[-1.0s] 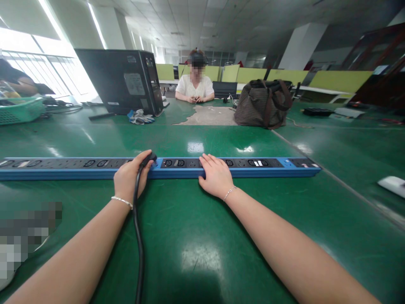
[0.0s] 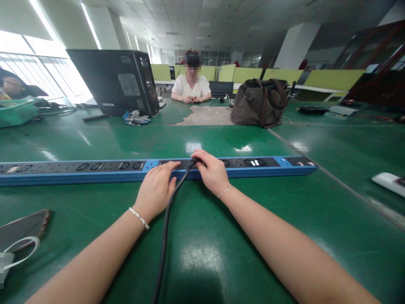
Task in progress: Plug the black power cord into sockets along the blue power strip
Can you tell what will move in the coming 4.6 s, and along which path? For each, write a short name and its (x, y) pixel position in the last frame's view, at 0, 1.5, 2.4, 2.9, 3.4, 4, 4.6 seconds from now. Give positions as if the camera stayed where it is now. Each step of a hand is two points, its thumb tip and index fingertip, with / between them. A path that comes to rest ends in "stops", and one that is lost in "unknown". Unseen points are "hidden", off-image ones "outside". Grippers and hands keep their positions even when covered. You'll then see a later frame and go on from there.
black power cord: (166, 221) (170, 225) (172, 229) (174, 237) (178, 250) (182, 241) (240, 229)
right hand: (198, 162)/(189, 157) (191, 161)/(184, 154) (193, 164)/(184, 158) (193, 166)/(184, 159) (189, 167)/(185, 158) (187, 165)/(187, 155) (230, 144)/(226, 142)

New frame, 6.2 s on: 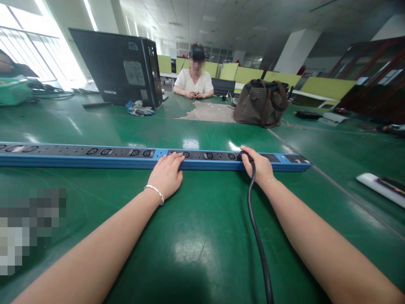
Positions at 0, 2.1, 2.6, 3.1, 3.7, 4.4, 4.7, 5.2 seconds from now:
black power cord: (252, 220) (301, 224) (316, 224) (317, 228) (317, 228) (311, 226) stops
right hand: (243, 156)/(240, 149) (282, 152)/(277, 149) (297, 151)/(290, 149) (286, 155)/(282, 153) (287, 155)/(284, 152) (278, 152)/(275, 149) unknown

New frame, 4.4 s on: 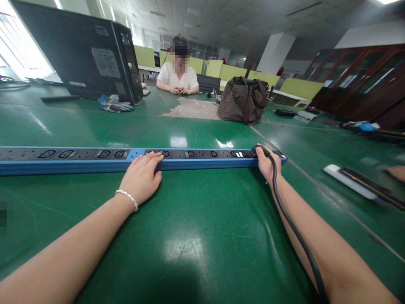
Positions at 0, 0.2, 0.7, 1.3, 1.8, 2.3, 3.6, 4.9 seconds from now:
black power cord: (286, 216) (285, 216) (284, 216) (283, 216) (282, 220) (300, 214) (291, 219) (297, 218)

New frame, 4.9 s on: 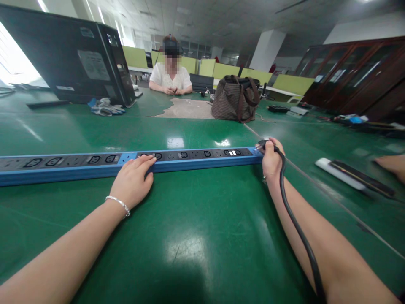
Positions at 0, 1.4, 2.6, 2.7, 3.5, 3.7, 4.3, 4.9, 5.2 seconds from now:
black power cord: (290, 213) (245, 213) (250, 214) (239, 217) (196, 223) (193, 223) (189, 222) stops
right hand: (269, 141)/(266, 139) (217, 150)/(216, 146) (219, 147)/(221, 143) (205, 151)/(206, 145) (166, 155)/(167, 147) (167, 155)/(168, 147) (170, 157)/(169, 149) (170, 163)/(164, 148) (164, 165)/(159, 157)

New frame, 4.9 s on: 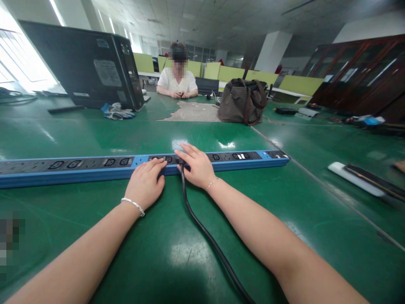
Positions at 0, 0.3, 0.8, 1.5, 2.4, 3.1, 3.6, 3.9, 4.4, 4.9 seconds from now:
black power cord: (200, 225) (199, 225) (198, 226) (194, 220) (193, 220) (192, 218) (189, 219) (182, 212) (146, 217) (146, 219)
left hand: (162, 174)/(166, 162) (162, 174)/(166, 163) (163, 174)/(166, 163) (168, 175)/(172, 155) (185, 164)/(187, 157) (183, 163)/(185, 158) (181, 162)/(182, 155) (177, 155)/(177, 145) (140, 151)/(136, 146) (138, 153)/(133, 149)
right hand: (180, 166)/(175, 152) (175, 169)/(170, 161) (176, 166)/(169, 160) (179, 173)/(182, 149) (184, 169)/(187, 151) stops

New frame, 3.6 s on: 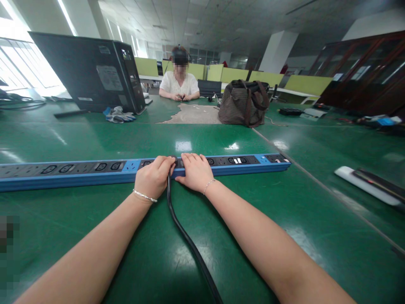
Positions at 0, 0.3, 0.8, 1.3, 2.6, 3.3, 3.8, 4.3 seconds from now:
black power cord: (179, 226) (170, 220) (135, 224) (136, 225) (124, 237) (124, 233) (117, 230) (44, 235)
left hand: (173, 167)/(175, 159) (168, 159)/(168, 149) (133, 155)/(129, 150) (131, 157)/(127, 153) (130, 173)/(129, 166) (132, 171)/(132, 162) (116, 163)/(115, 153) (59, 163)/(49, 156)

